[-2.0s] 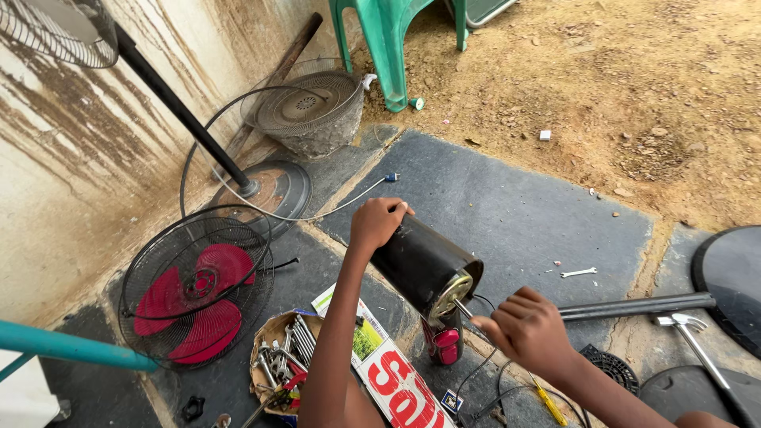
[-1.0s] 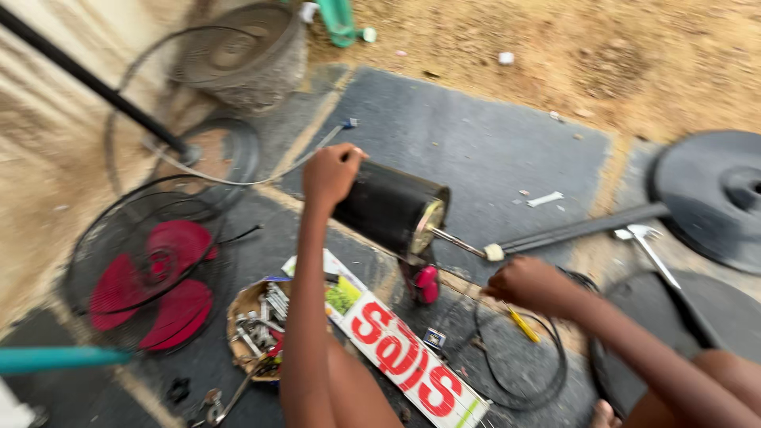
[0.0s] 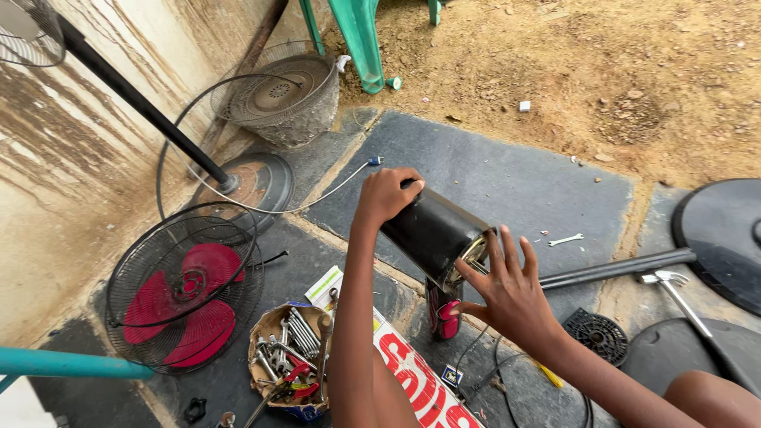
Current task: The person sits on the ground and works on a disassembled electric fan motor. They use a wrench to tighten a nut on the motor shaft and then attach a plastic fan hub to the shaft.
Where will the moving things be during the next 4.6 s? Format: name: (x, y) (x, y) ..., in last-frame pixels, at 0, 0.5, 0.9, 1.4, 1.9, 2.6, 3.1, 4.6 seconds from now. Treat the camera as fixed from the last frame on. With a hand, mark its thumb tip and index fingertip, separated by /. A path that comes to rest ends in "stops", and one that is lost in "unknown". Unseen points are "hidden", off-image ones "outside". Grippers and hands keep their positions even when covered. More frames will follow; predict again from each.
black fan motor with metal shaft: (436, 237) (436, 232) (432, 233) (432, 241) (428, 248) (415, 250) (422, 243) (420, 243)
left hand: (421, 184)/(420, 182) (415, 180)/(414, 178) (412, 182)/(413, 181) (411, 186)/(413, 186) (406, 190)/(413, 191) (392, 190)/(400, 192) stops
right hand: (453, 313)/(455, 259) (479, 297)/(461, 271) (464, 335)/(472, 336) (467, 329)/(446, 305) (468, 331)/(431, 300) (457, 334)/(467, 320) (461, 327)/(449, 291) (471, 315)/(469, 302)

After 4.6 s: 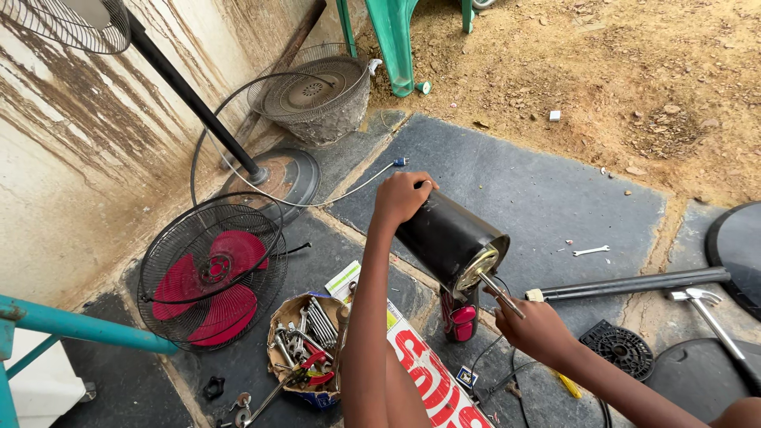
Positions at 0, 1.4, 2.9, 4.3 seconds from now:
right hand: (499, 316)/(497, 303) (489, 310)/(486, 291) (484, 312)/(491, 307) (490, 304)/(491, 300)

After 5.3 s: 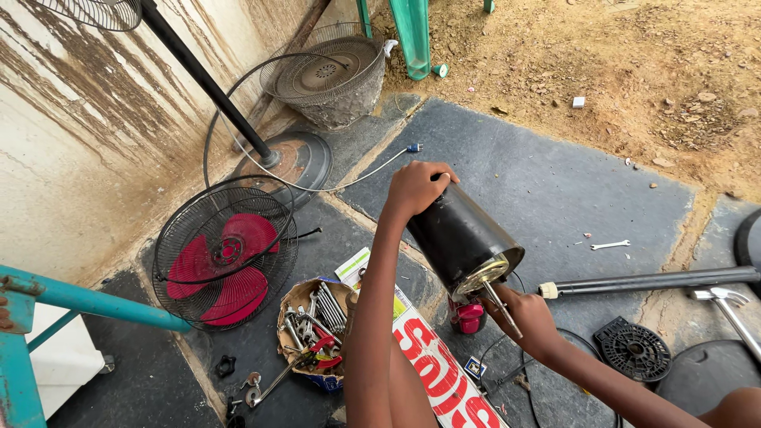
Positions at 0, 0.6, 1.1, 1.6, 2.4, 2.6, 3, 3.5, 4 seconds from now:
black fan motor with metal shaft: (465, 240) (467, 241) (456, 237) (457, 239) (449, 242) (446, 241) (452, 243) stops
left hand: (447, 175)/(456, 182) (448, 175)/(456, 182) (436, 175)/(446, 181) (439, 175)/(448, 182) (435, 177)/(445, 183) (431, 178)/(441, 183) (435, 178)/(444, 183) stops
right hand: (487, 304)/(488, 294) (487, 298)/(486, 293) (505, 298)/(502, 296) (517, 285)/(525, 297) (485, 317)/(484, 272) (480, 328)/(478, 271) (488, 299)/(490, 258) stops

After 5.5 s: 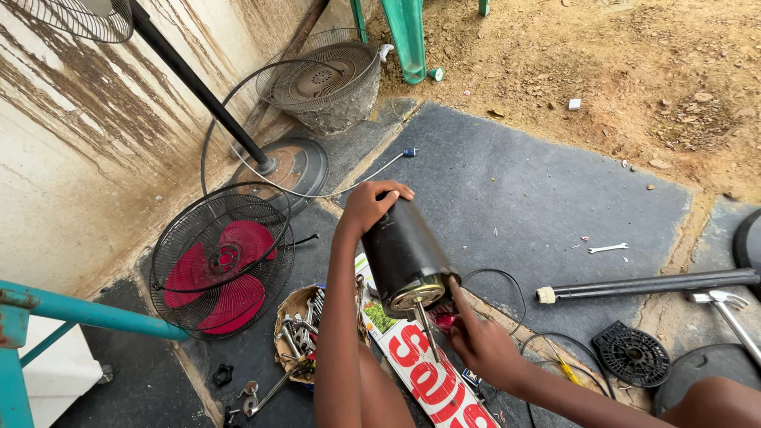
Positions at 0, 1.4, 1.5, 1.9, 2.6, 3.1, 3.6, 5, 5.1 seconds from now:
black fan motor with metal shaft: (409, 254) (416, 249) (420, 249) (421, 248) (426, 244) (426, 245) (431, 241) stops
left hand: (397, 194)/(409, 197) (396, 185)/(407, 190) (397, 185)/(407, 189) (400, 183)/(408, 189) (398, 179)/(407, 187) stops
right hand: (454, 334)/(455, 279) (457, 335)/(451, 282) (453, 337)/(450, 284) (457, 335)/(449, 285) (471, 309)/(480, 326) (493, 315)/(468, 290) (468, 322)/(463, 289) (458, 326)/(452, 284) (460, 326)/(458, 283)

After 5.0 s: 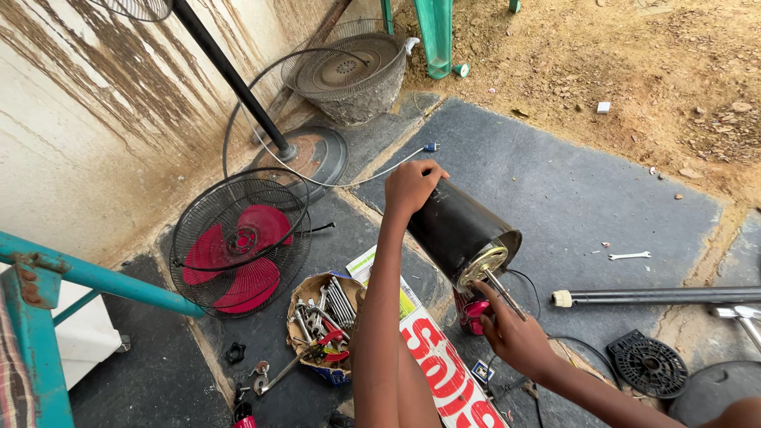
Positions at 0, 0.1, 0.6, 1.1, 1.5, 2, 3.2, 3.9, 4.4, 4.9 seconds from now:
right hand: (483, 322)/(480, 280) (485, 322)/(486, 279) (476, 328)/(476, 283) (473, 329)/(472, 281) (479, 327)/(469, 288) (480, 320)/(473, 300) (478, 302)/(469, 293) (468, 291)/(465, 284) (464, 288)/(463, 287) (496, 293)/(487, 302)

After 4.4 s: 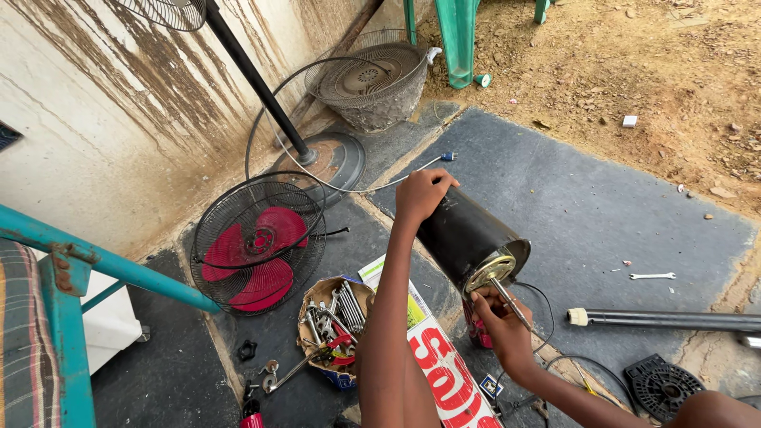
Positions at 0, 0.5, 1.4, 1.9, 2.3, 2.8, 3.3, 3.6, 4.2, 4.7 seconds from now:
left hand: (450, 179)/(457, 186) (449, 177)/(455, 183) (455, 178)/(463, 185) (459, 177)/(466, 184) (459, 177)/(466, 186) (454, 178)/(462, 185) (455, 178)/(463, 185) (459, 179)/(468, 185) stops
right hand: (475, 297)/(474, 296) (508, 303)/(498, 313) (492, 299)/(489, 305) (497, 304)/(492, 307) (518, 302)/(515, 312) (532, 343)/(532, 321) (503, 326)/(505, 288) (503, 337)/(497, 317) (501, 337)/(493, 326) (504, 342)/(495, 339)

